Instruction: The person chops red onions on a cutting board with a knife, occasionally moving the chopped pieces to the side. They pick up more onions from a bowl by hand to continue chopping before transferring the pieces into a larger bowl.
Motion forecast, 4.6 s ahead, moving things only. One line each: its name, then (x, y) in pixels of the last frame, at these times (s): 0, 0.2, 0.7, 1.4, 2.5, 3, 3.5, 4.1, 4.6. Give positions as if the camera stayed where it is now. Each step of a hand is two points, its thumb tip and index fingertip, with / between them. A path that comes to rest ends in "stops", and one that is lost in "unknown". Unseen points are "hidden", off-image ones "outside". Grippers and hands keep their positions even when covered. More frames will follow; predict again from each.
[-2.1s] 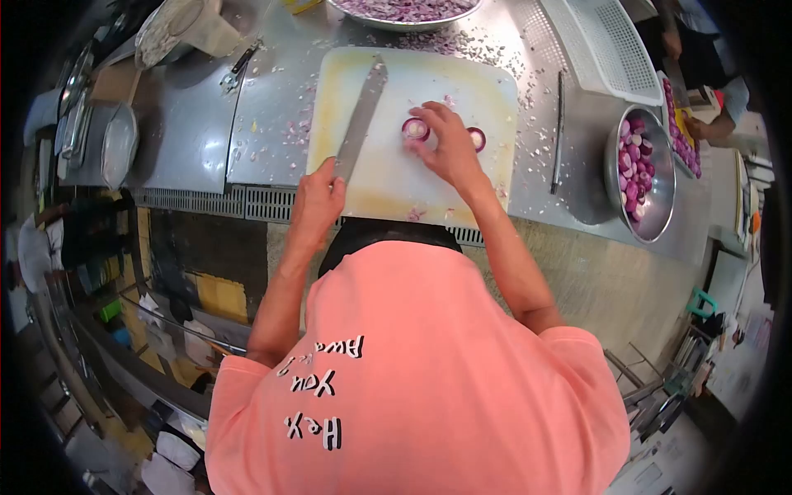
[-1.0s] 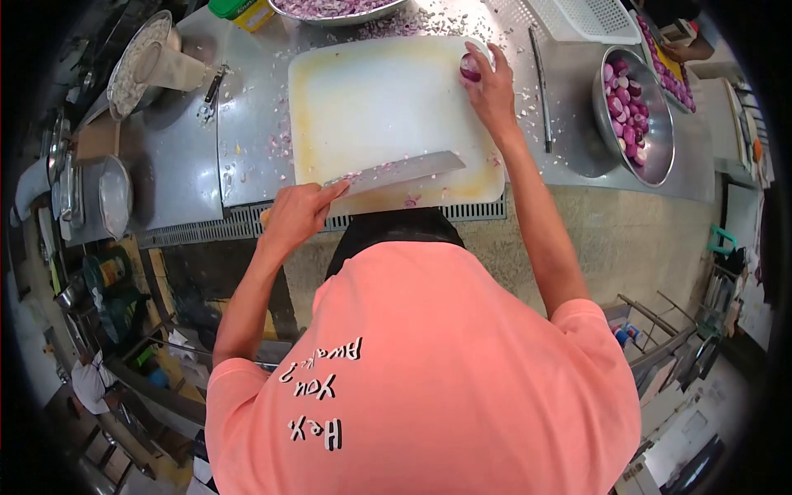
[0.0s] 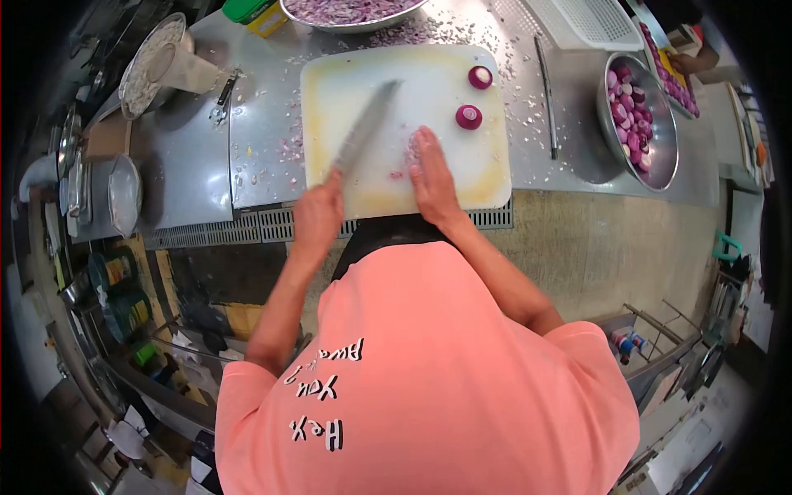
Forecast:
cleaver knife: (365, 129) (355, 147) (400, 130) (322, 100) (379, 142) (368, 135) (385, 111) (398, 108) (401, 108)
dark red onion: (468, 118) (468, 118) (468, 118) (468, 118) (386, 130) (380, 164) (383, 172) (389, 169) (389, 169)
left hand: (335, 187)/(335, 168) (336, 203)/(337, 205) (401, 186)/(405, 192) (327, 157)/(339, 167) (351, 209)/(345, 211) (354, 193)/(346, 178) (375, 171)/(367, 155) (384, 173)/(377, 158) (383, 179)/(376, 164)
right hand: (409, 164)/(419, 130) (437, 153)/(445, 123) (392, 151)/(407, 116) outside (401, 126)/(399, 125) (385, 169)/(378, 153) (391, 166)/(384, 162) (395, 167)/(391, 164) (399, 165)/(396, 162)

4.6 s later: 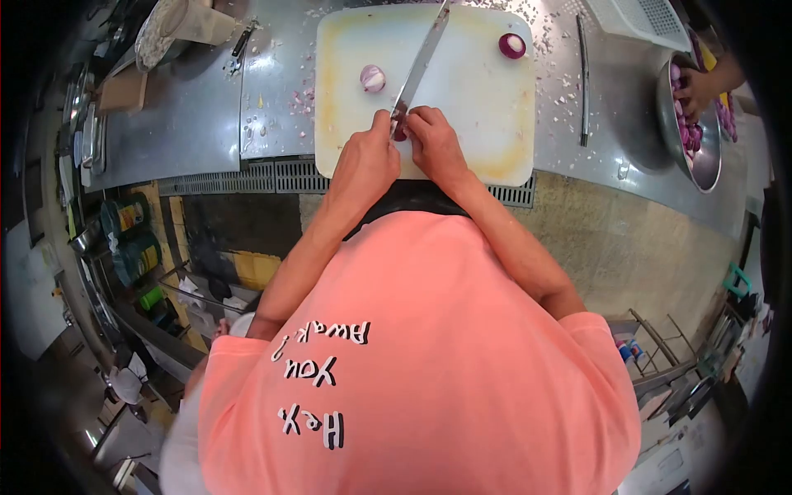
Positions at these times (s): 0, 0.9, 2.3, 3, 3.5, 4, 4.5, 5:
cleaver knife: (418, 67) (342, 79) (340, 86) (358, 89) (394, 70) (408, 69) (410, 75) (358, 75)
dark red onion: (400, 130) (396, 126) (505, 18) stops
red onion half: (372, 78) (372, 78) (372, 78) (388, 134) (390, 134) (395, 133) (394, 132) (387, 136)
left hand: (391, 141)/(385, 123) (336, 152)/(328, 140) (337, 154)/(326, 133) (351, 162)/(341, 144) (379, 140)/(371, 121) (390, 143)/(382, 129) (389, 158)/(382, 139) (352, 147)/(345, 133)
right hand: (413, 127)/(409, 124) (393, 130)/(394, 114) (380, 65)/(384, 46) (404, 136)/(389, 125) (406, 130)/(398, 126) (408, 129)/(401, 125) (412, 130)/(406, 125) (385, 139)/(384, 126)

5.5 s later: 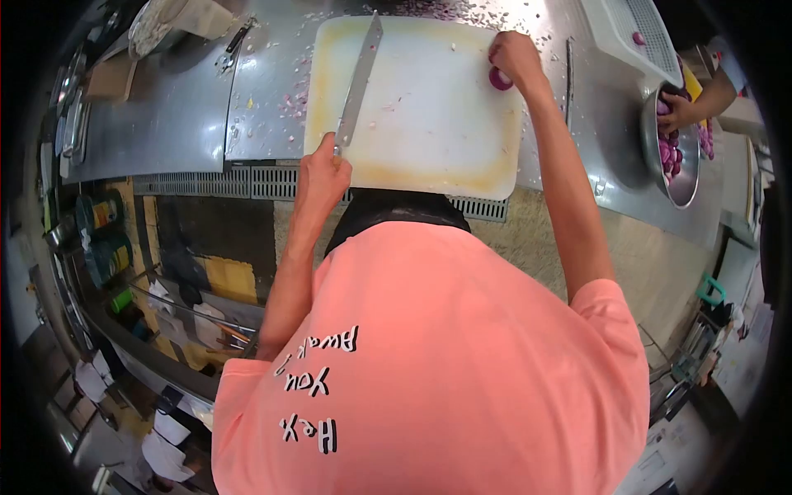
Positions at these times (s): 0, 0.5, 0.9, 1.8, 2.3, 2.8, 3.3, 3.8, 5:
cleaver knife: (359, 84) (360, 86) (385, 121) (396, 88) (400, 91) (411, 85) (388, 84) (334, 99) (411, 89)
dark red onion: (500, 79) (394, 121) (393, 120) (383, 144) (384, 145) (388, 145) (387, 142) hidden (493, 75)
red onion half: hidden hidden hidden (361, 112) (361, 112) (361, 112) (361, 112) (361, 112) (395, 147)
left hand: (342, 156)/(337, 137) (341, 157)/(334, 139) (342, 203)/(340, 191) (365, 162)/(360, 152) (369, 162)/(364, 145) (382, 156)/(376, 144) (357, 163)/(354, 140) (325, 173)/(326, 157) (379, 161)/(372, 150)
right hand: (493, 49)/(492, 46) (405, 122)/(396, 104) (409, 117)/(404, 113) (394, 142)/(387, 134) (396, 140)/(391, 135) (400, 145)/(397, 140) (398, 140)/(399, 132) (472, 63)/(464, 48) (408, 146)/(400, 138)

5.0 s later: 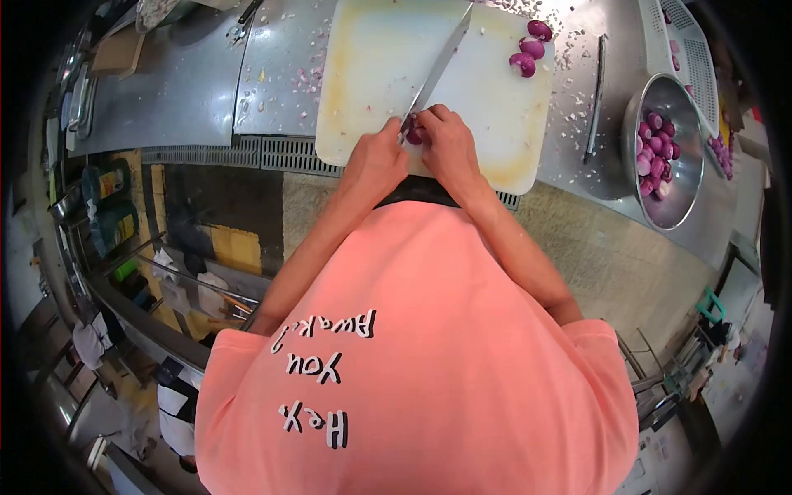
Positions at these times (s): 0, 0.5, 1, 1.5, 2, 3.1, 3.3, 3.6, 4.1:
cleaver knife: (436, 72) (440, 78) (450, 75) (402, 61) (384, 61) (388, 53) (387, 56) (408, 85) (452, 70)
red onion half: (415, 131) (420, 131) (424, 135) (422, 131) (521, 84) stops
pink peeled onion: hidden hidden hidden hidden hidden (643, 99) (495, 74) (444, 88) (441, 89)
left hand: (396, 144)/(390, 132) (403, 153)/(397, 133) (417, 148)/(410, 135) (377, 135)/(375, 113) (362, 139)/(363, 118) (364, 130)/(358, 108) (363, 130)/(357, 110) (364, 167)/(353, 153) (406, 126)/(404, 114)
right hand: (427, 131)/(420, 121) (428, 131)/(426, 127) (432, 134)/(430, 132) (408, 137)/(412, 122) (580, 97)/(591, 79) (620, 98)/(633, 82) (482, 83)/(490, 47) (461, 92)/(459, 70) (454, 89)/(451, 77)

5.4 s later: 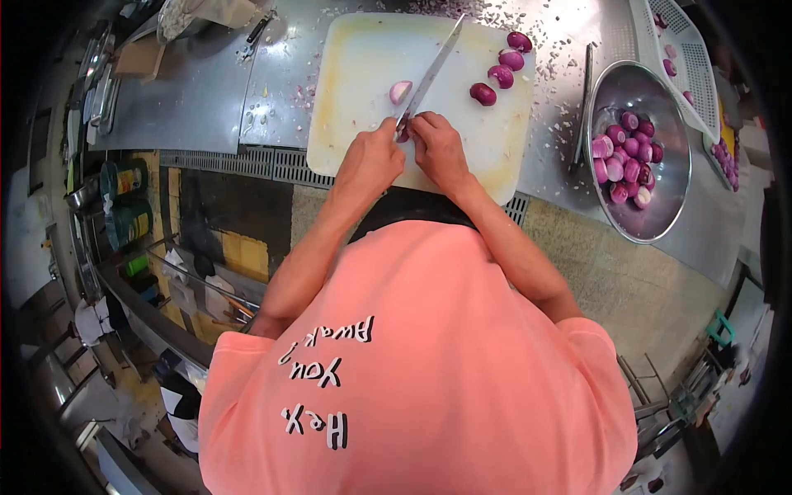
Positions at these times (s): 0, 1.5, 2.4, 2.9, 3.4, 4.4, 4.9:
cleaver knife: (427, 78) (353, 93) (430, 88) (439, 90) (420, 82) (392, 81) (391, 88)
pink peeled onion: (403, 131) (501, 105) stops
pink onion half: (400, 92) (420, 115) (412, 146) (415, 146) (414, 143) (506, 133) (506, 133)
pink peeled onion: hidden hidden hidden hidden hidden (622, 125) (429, 106)
left hand: (396, 147)/(391, 131) (346, 169)/(346, 156) (404, 156)/(399, 141) (409, 165)/(401, 153) (390, 153)/(386, 133) (372, 154)/(368, 139) (371, 159)/(366, 146)
right hand: (417, 130)/(413, 127) (420, 114)/(419, 99) (423, 144)/(418, 137) (429, 145)/(424, 140) (425, 140)/(424, 129) (603, 122)/(614, 108) (429, 124)/(429, 95)

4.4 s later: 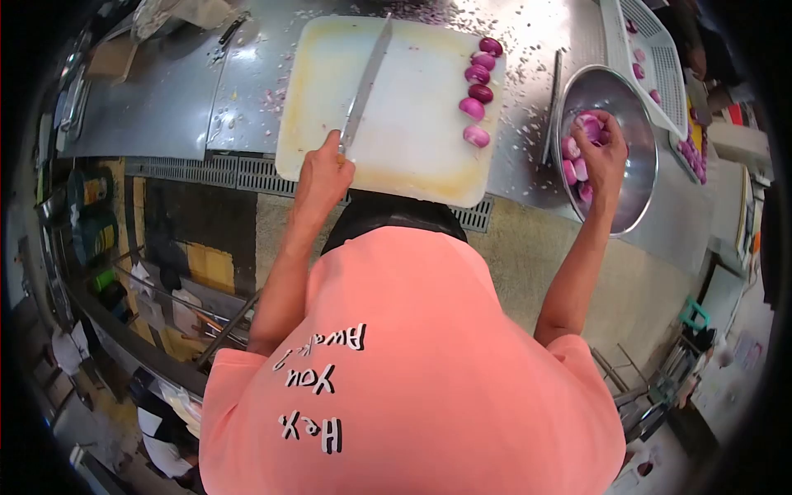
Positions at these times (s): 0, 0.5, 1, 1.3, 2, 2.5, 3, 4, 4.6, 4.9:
cleaver knife: (365, 84) (364, 91) (391, 107) (390, 81) (393, 88) (404, 89) (412, 86) (315, 84) (378, 99) (402, 95)
pink peeled onion: (590, 126) (399, 109) (397, 112) (395, 117) (379, 144) (380, 144) (385, 143) (471, 154) stops
pink onion half: hidden hidden hidden hidden (362, 103) (362, 103) (362, 103) (356, 102) (392, 137) (389, 137)
left hand: (344, 158)/(339, 142) (343, 162)/(337, 150) (354, 191)/(349, 176) (362, 147)/(357, 137) (363, 164)/(357, 148) (376, 155)/(368, 136) (383, 154)/(379, 136) (311, 165)/(310, 152) (354, 172)/(345, 164) (372, 168)/(366, 158)
right hand: (573, 123)/(583, 110) (401, 127)/(401, 99) (408, 105)/(403, 100) (398, 116)/(394, 101) (392, 138)/(385, 132) (396, 142)/(391, 139) (398, 143)/(396, 138) (360, 103)/(356, 88) (406, 141)/(400, 134) (408, 139)/(399, 135)

